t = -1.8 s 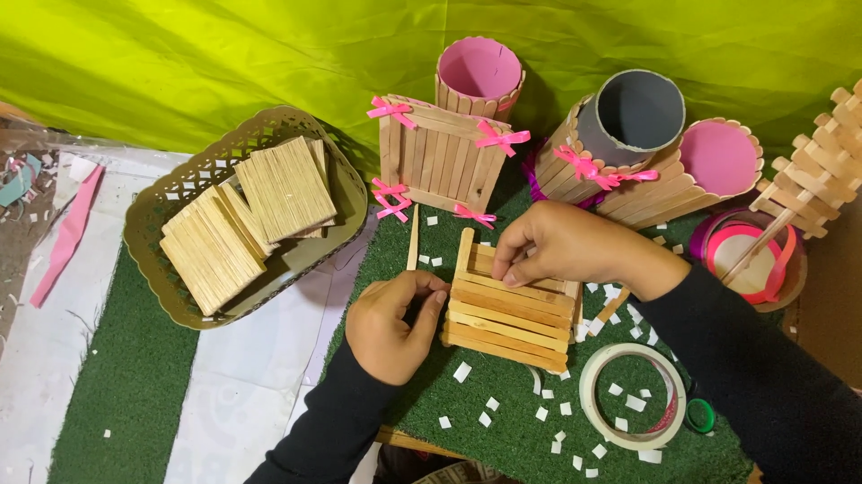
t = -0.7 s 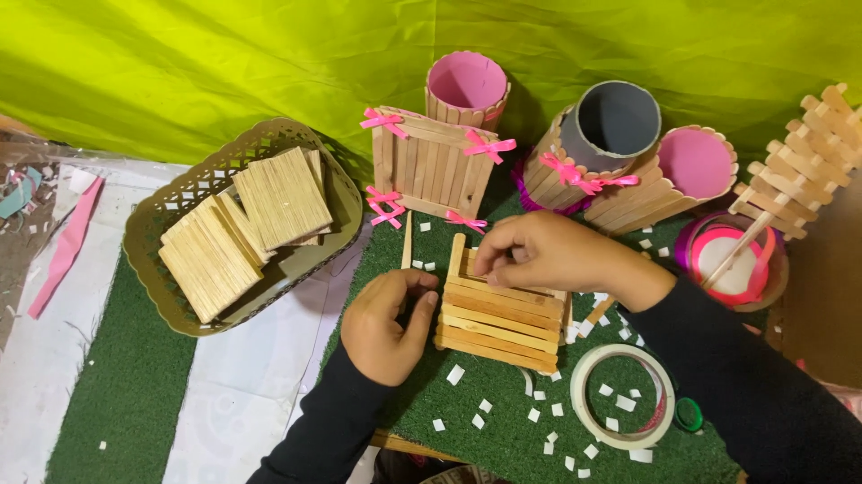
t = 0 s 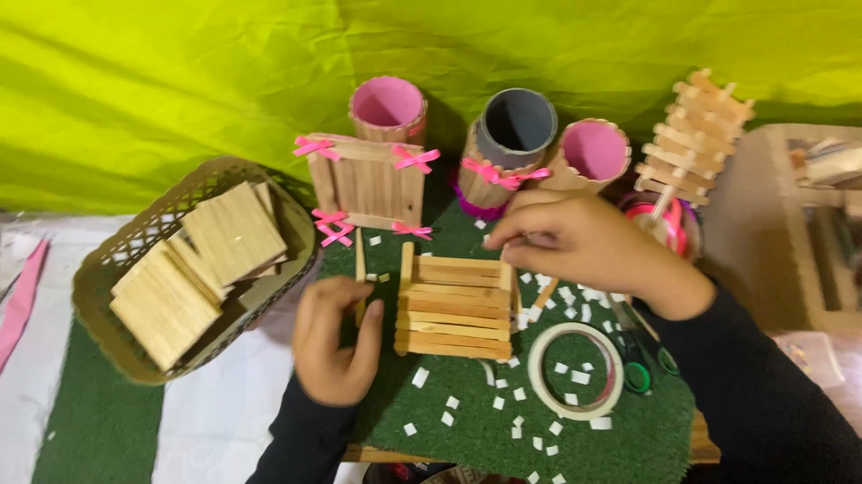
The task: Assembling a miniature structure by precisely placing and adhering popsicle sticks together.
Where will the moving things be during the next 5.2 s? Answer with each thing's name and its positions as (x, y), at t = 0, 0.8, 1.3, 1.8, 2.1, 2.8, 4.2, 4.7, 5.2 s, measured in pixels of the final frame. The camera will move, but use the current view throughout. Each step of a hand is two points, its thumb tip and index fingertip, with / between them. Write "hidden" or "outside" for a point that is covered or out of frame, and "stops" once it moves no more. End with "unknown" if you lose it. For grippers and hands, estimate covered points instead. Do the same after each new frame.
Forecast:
popsicle stick with taped ends: (548, 290) (564, 275) (581, 313) (582, 335) (580, 335) (588, 355) (594, 367) (583, 368) (584, 367)
left hand: (374, 308)/(366, 292) (614, 463)/(618, 461) (579, 321)/(575, 285) (577, 344)/(595, 304) (582, 347)/(601, 306) (582, 366)/(605, 330) (584, 379)/(611, 345) (580, 366)/(603, 334) (592, 366)/(619, 331)
right hand: (508, 258)/(489, 246) (581, 275)/(575, 268) (589, 318)/(600, 294) (614, 325)/(671, 348) (610, 316)/(672, 341) (607, 322)/(659, 331) (621, 328)/(683, 358) (612, 338)/(651, 363) (614, 329)/(632, 340)

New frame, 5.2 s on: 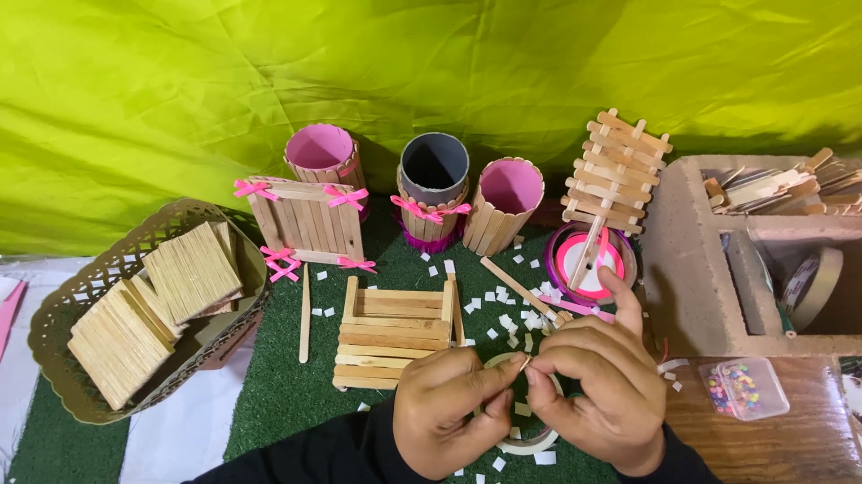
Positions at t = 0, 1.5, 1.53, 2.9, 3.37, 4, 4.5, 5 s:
popsicle stick with taped ends: (498, 401) (490, 379) (490, 379) (489, 392) (488, 368) (464, 315) (472, 317) (462, 322)
left hand: (507, 399)/(526, 363) (491, 384)/(509, 351) (490, 383)/(508, 350) (495, 388)/(510, 358) (489, 365)/(498, 332) (467, 330)/(461, 304) (481, 342)/(472, 340) (476, 346)/(458, 352)
right hand: (526, 361)/(540, 372) (527, 362)/(568, 361) (526, 363)/(569, 362) (526, 352)/(571, 371) (530, 383)/(574, 403) (500, 373)/(517, 338) (504, 368)/(524, 344) (501, 368)/(511, 339)

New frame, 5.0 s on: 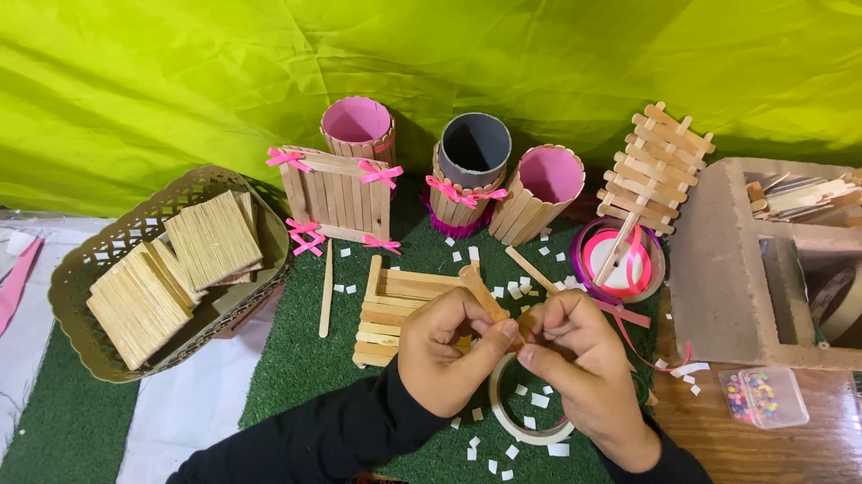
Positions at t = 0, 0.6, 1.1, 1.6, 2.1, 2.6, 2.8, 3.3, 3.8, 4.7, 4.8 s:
popsicle stick with taped ends: (493, 308) (510, 371) (525, 364) (525, 367) (526, 368) (530, 372) (533, 375) (527, 375) (522, 383) (495, 313) (494, 315)
left hand: (508, 332)/(490, 337) (535, 360)/(540, 355) (547, 365)/(568, 332) (550, 373)/(571, 345) (548, 375)/(567, 343) (552, 374)/(570, 344) (551, 375)/(571, 347) (546, 370)/(562, 349) (539, 360)/(557, 347) (506, 308)/(518, 279) (507, 312)/(516, 280)
right hand: (528, 357)/(541, 328) (566, 336)/(576, 283) (581, 352)/(642, 374) (578, 357)/(632, 378) (575, 353)/(638, 370) (575, 349)/(633, 373) (575, 357)/(640, 379) (578, 351)/(633, 387) (582, 345)/(637, 390) (553, 292)/(601, 271) (542, 288)/(585, 273)

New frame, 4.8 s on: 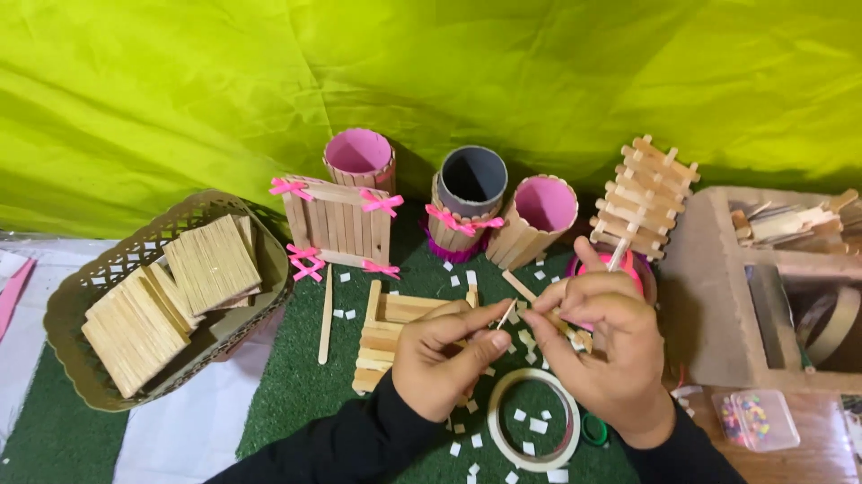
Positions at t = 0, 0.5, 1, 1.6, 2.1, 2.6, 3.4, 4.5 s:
popsicle stick with taped ends: (488, 347) (480, 346) (505, 353) (513, 347) (507, 351) (509, 352) stops
left hand: (501, 344)/(508, 311) (501, 346)/(509, 315) (525, 351)/(536, 324) (531, 340)/(542, 310) (528, 344)/(541, 319) (525, 345)/(539, 321) (530, 353)/(549, 331) (530, 353)/(548, 325)
right hand: (534, 320)/(575, 308) (526, 329)/(576, 330) (539, 333)/(582, 317) (550, 305)/(560, 310) (546, 308)/(554, 322) (546, 313)/(559, 317) (556, 325)/(566, 337) (556, 319)/(569, 324)

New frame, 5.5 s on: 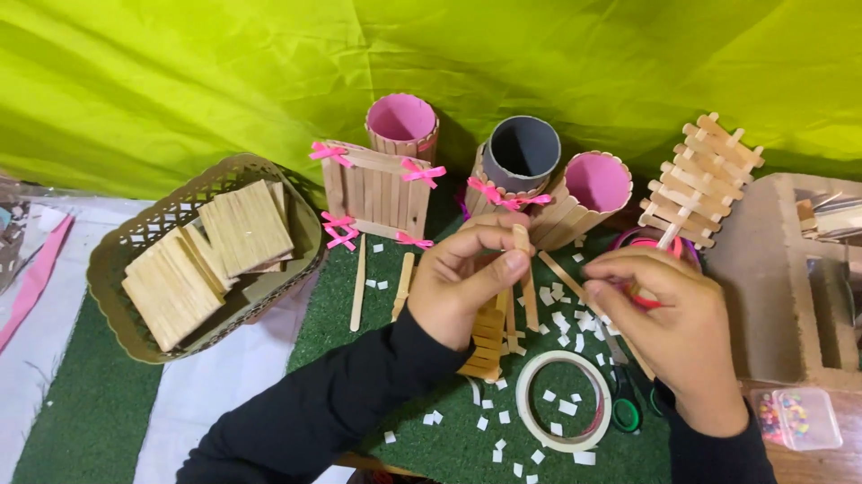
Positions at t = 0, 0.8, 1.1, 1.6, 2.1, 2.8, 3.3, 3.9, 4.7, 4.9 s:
popsicle stick with taped ends: (527, 278) (485, 286) (469, 289) (462, 291) (457, 292) (456, 292) (457, 294) (457, 295) (461, 282) (461, 280)
left hand: (517, 264)/(523, 251) (392, 268)/(387, 237) (390, 286)/(390, 258) (390, 286)/(388, 257) (390, 286)/(388, 257) (391, 290)/(387, 256) (390, 289)/(386, 258) (390, 287)/(390, 258) (390, 287)/(410, 277) (390, 289)/(410, 278)
right hand: (593, 294)/(593, 273) (498, 287)/(487, 277) (483, 283)/(473, 283) (472, 288)/(464, 285) (472, 289)/(462, 287) (471, 287)/(462, 287) (473, 290)/(465, 288) (474, 293)/(464, 291) (529, 282)/(507, 292) (525, 278)/(506, 290)

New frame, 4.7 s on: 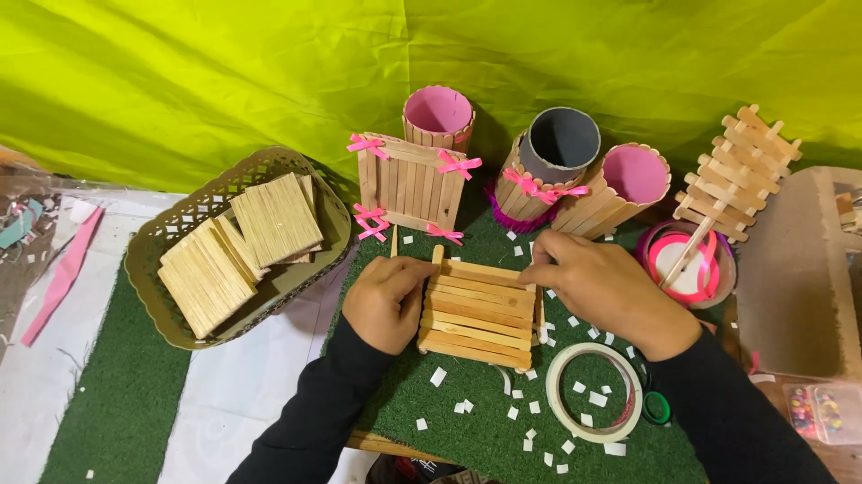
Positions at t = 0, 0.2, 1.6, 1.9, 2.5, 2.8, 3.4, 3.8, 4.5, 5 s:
popsicle stick with taped ends: (486, 274) (486, 272) (502, 283) stops
popsicle stick with taped ends: (540, 305) (540, 305) (540, 305) (540, 305) (540, 305) (562, 283) (577, 306) (607, 351) (605, 358) (622, 341)
left hand: (415, 279)/(435, 270) (415, 281)/(435, 270) (408, 272)/(422, 250) (465, 256)/(452, 237) (506, 250)/(502, 240) (531, 261)/(530, 252) (562, 297)/(561, 251) (581, 351)/(601, 321) (584, 360)/(600, 340) (586, 359)/(602, 338)
right hand: (554, 275)/(531, 284) (550, 271)/(530, 283) (613, 267)/(601, 261) (685, 264)/(683, 251) (581, 291)/(580, 283) (554, 314)/(564, 314) (570, 341)/(576, 344) (608, 331)/(659, 372) (598, 342)/(642, 367) (618, 326)/(626, 336)

